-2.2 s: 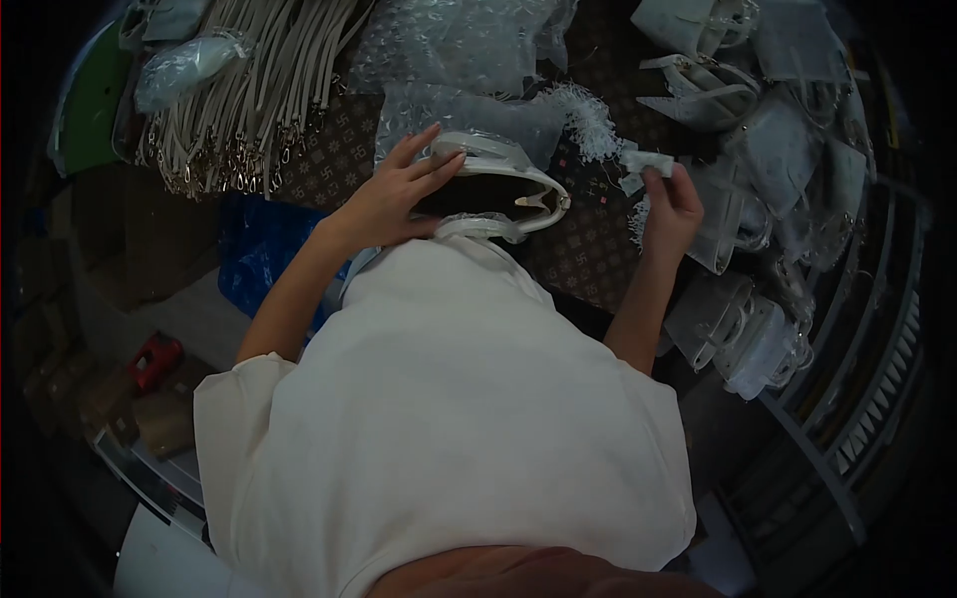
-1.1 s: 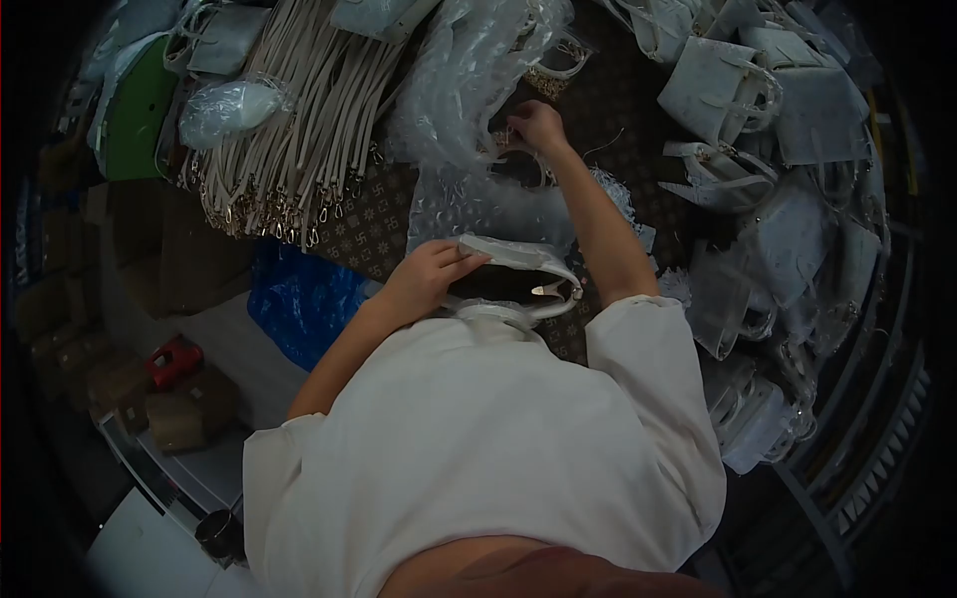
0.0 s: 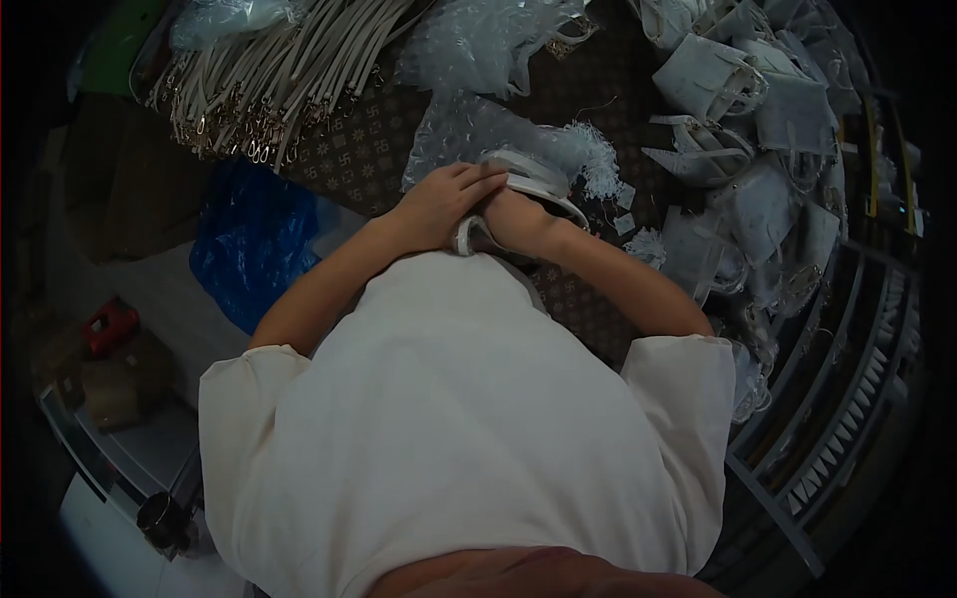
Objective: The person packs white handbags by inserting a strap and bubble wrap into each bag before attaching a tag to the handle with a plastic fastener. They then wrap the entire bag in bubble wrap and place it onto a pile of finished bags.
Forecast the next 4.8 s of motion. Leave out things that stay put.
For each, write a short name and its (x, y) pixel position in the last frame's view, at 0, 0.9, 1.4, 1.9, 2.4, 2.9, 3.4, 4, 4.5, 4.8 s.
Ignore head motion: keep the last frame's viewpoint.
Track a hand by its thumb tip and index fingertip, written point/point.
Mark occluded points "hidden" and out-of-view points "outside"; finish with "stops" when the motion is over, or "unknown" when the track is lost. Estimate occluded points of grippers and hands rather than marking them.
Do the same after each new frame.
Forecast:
white handbag: (520, 202) (472, 212) (385, 209) (394, 207) (409, 204) (408, 170) (413, 176) (439, 144) (405, 157) (417, 181)
bubble wrap sheet: (486, 138) (486, 138) (489, 154) (555, 150) (470, 52) (626, 67) (398, 173) (428, 152) (389, 159) hidden
left hand: (476, 233)/(508, 176) (428, 242)/(461, 188) (340, 235)/(356, 186) (482, 211)/(533, 83) (455, 60)/(449, 2) (359, 141)/(363, 99) (377, 199)/(402, 129) (408, 220)/(421, 214) (330, 198)/(344, 195) (356, 194)/(360, 189)
right hand: (487, 229)/(481, 215) (444, 229)/(443, 221) (507, 137)/(517, 115) (598, 142)/(603, 126) (680, 128)/(701, 31) (601, 98)/(653, 78) (414, 185)/(413, 173) (434, 168)/(438, 161) (410, 203)/(423, 198) (400, 192)/(398, 192)

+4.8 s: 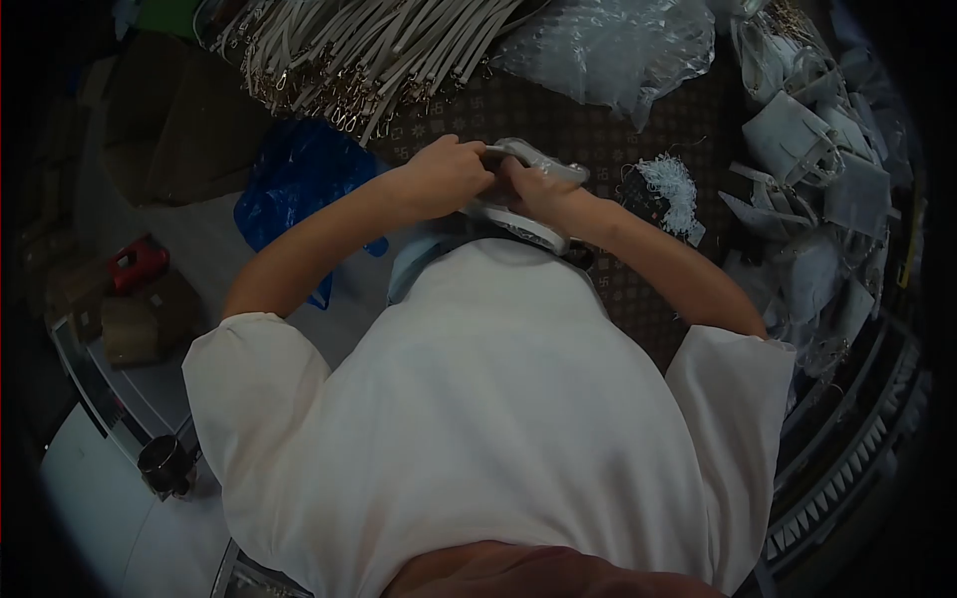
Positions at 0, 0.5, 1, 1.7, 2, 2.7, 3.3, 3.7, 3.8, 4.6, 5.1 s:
white handbag: (526, 191) (529, 196) (535, 211) (526, 202) (527, 191) (537, 175) (557, 187) (560, 187) (558, 186) (573, 134) (573, 134)
thin white plastic fastener: hidden hidden hidden hidden hidden hidden hidden hidden hidden (631, 298) (651, 319)
left hand: (466, 194)/(470, 189) (479, 197)/(476, 190) (477, 215)/(487, 201) (471, 214)/(484, 201) (454, 226)/(454, 212) (492, 224)/(487, 210) (525, 226)/(523, 209) (512, 232)/(508, 220) (514, 239)/(517, 226) (617, 264)/(627, 261) (644, 244)/(653, 227)
right hand: (511, 200)/(506, 198) (482, 193)/(483, 186) (486, 219)/(476, 194) (477, 199)/(478, 192) (485, 196)/(484, 183) (581, 167)/(583, 163) (553, 199)/(547, 193) (625, 170)/(635, 173) (631, 161)/(644, 165) (645, 331)/(644, 334) (631, 294)/(638, 293)

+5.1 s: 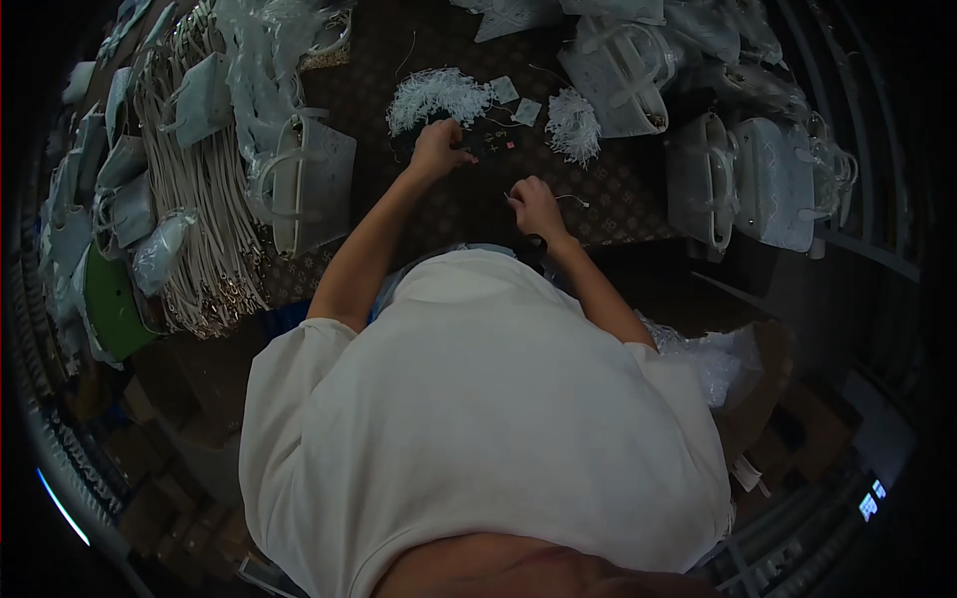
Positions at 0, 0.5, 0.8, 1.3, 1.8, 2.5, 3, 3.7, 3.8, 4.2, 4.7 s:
dark hang tag: (461, 144) (452, 129) (437, 138) (424, 157) (397, 193) (317, 246) (302, 253) (319, 263) (323, 262) hidden hidden
thin white plastic fastener: (556, 197) (484, 132) (466, 133) (443, 145) (413, 192) (320, 230) (298, 258) (307, 247) (312, 245) (318, 240) (324, 234)
left hand: (468, 156)/(459, 137) (448, 138)/(447, 131) (438, 150)/(436, 139) (430, 168)/(428, 157) (405, 203)/(402, 184) (327, 256)/(316, 234) (293, 264)/(300, 255) (302, 252)/(295, 251) (305, 256)/(301, 258) (285, 222)/(281, 212) (322, 253)/(316, 242)
right hand: (510, 201)/(513, 194) (483, 129)/(484, 129) (466, 134)/(469, 137) (456, 156)/(465, 161) (422, 190)/(424, 188) (326, 233)/(328, 232) (302, 258)/(307, 243) (316, 247)/(317, 241) (319, 234)/(323, 231) (290, 208)/(290, 203) (329, 199)/(330, 192)

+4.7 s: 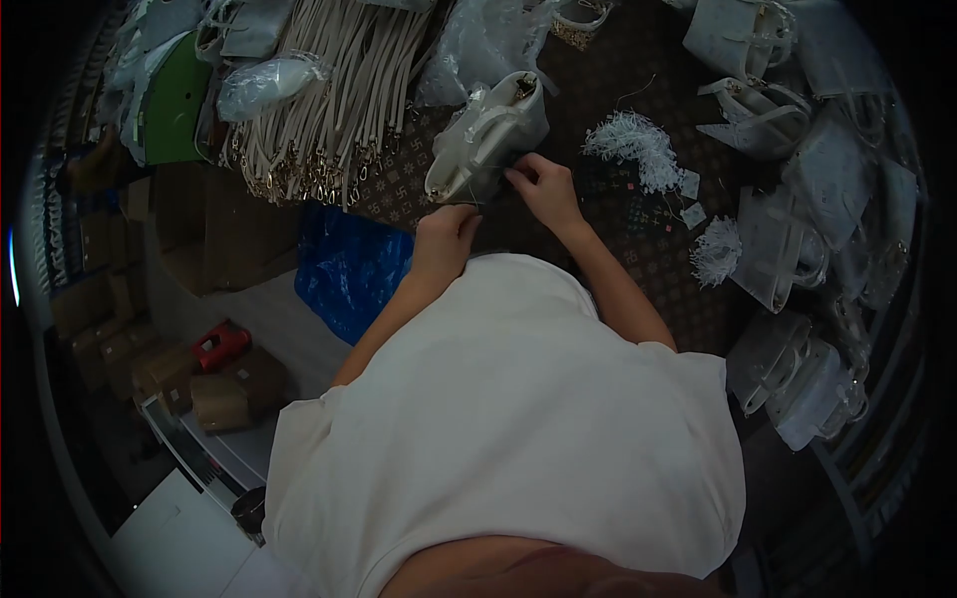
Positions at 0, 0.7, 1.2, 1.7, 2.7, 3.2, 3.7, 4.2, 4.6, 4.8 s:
white handbag: (486, 139) (486, 139) (486, 139) (486, 139) outside outside outside stops
white handbag: (398, 4) (398, 4) (398, 4) (398, 4) (398, 4) (398, 4) (398, 4) (378, 40) (518, 206) (515, 211)
dark hang tag: hidden (491, 176) (491, 175) (496, 175) outside hidden hidden hidden hidden hidden
left hand: (473, 219)/(474, 204) (474, 195)/(483, 195) (478, 194)/(490, 197) (481, 195)/(491, 190) (430, 185)/(425, 185) (429, 185)/(425, 187) outside (342, 64)/(330, 59) (456, 228)/(485, 216) (455, 233)/(484, 218)
right hand: (509, 173)/(512, 166) (499, 215)/(497, 198) (494, 210)/(498, 196) (500, 208)/(504, 198) outside outside outside (667, 177)/(667, 173) (685, 184)/(696, 187) (699, 189)/(708, 192)

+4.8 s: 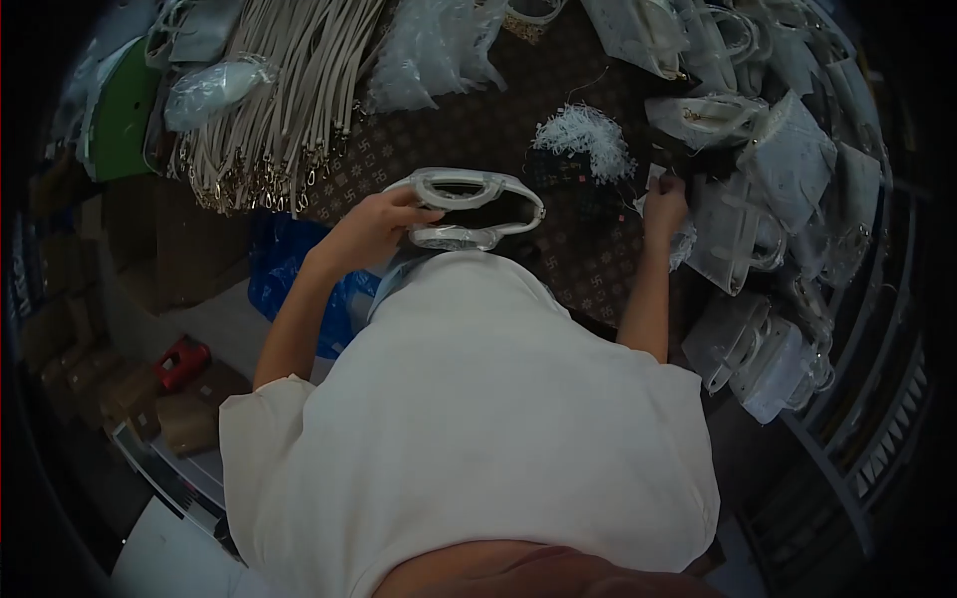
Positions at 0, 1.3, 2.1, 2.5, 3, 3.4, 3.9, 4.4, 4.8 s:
white handbag: (467, 209) (475, 203) (468, 193) (485, 202) (486, 204) (465, 209) (475, 208) stops
coiled strap in clear bag: hidden outside (531, 179) hidden hidden hidden hidden hidden hidden
bubble wrap sheet: hidden (414, 23) (414, 23) (414, 23) (414, 23) (414, 5) (447, 21) (411, 71) (396, 53)
left hand: (407, 236)/(436, 219) (441, 232)/(445, 167) (444, 233)/(423, 144) (451, 245)/(441, 167) (449, 240)/(449, 170) (383, 57)/(366, 41) (425, 69)/(469, 38) (325, 110)/(335, 75) (352, 86)/(328, 78)
right hand: (653, 178)/(661, 181) outside (539, 171)/(545, 139) (463, 221)/(449, 210) (468, 228)/(475, 219) (442, 255)/(427, 237) (488, 84)/(472, 28) (478, 26)/(467, 1) (430, 42)/(441, 8)

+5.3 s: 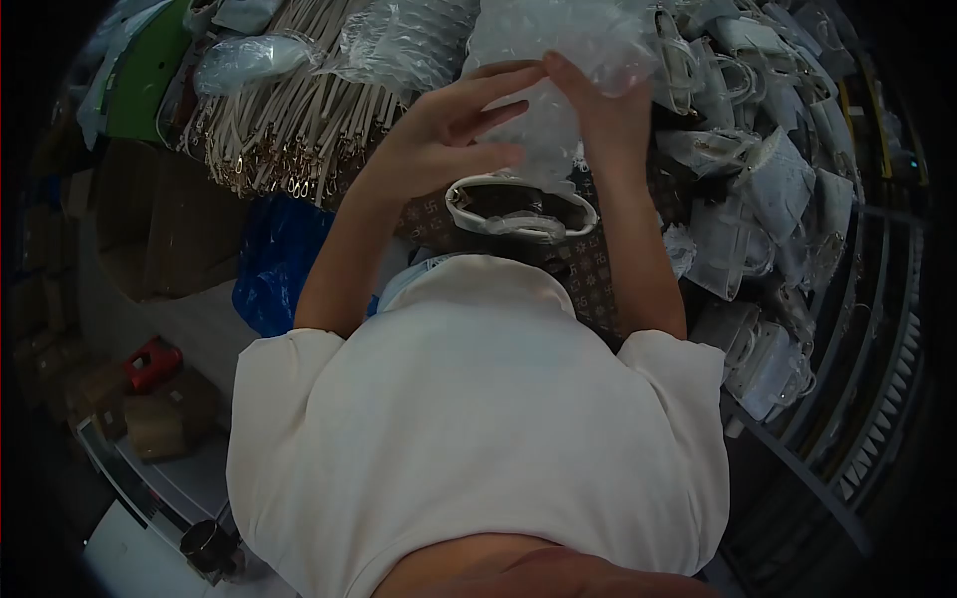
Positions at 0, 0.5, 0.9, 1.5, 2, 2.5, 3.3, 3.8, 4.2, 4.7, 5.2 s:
white handbag: (522, 209) (526, 207) (529, 204) (522, 222) (524, 213) (519, 219) (503, 216) (501, 190) (514, 114) (517, 86) (517, 86)
bubble wrap sheet: (561, 67) (525, 217) hidden hidden hidden hidden hidden hidden hidden hidden hidden
dark hang tag: hidden hidden hidden hidden hidden hidden hidden hidden hidden (533, 215) (523, 164)
left hand: (520, 152)/(537, 84) (500, 236)/(512, 152) (496, 230)/(507, 159) (468, 204)/(481, 193) (475, 216)/(478, 216) (470, 210)/(481, 204) (441, 242)/(449, 238) (452, 251)/(464, 240) (475, 162)/(488, 149) (533, 228)/(532, 201) (529, 173)/(527, 149)
right hand: (544, 61)/(573, 43) (571, 227)/(552, 195) (502, 224)/(499, 212) (484, 212)/(480, 200) (523, 227)/(519, 220) (518, 224)/(517, 217) (480, 219)/(485, 209) (580, 158)/(583, 156) (559, 211)/(576, 192) (596, 220)/(599, 213) (632, 251)/(637, 252)

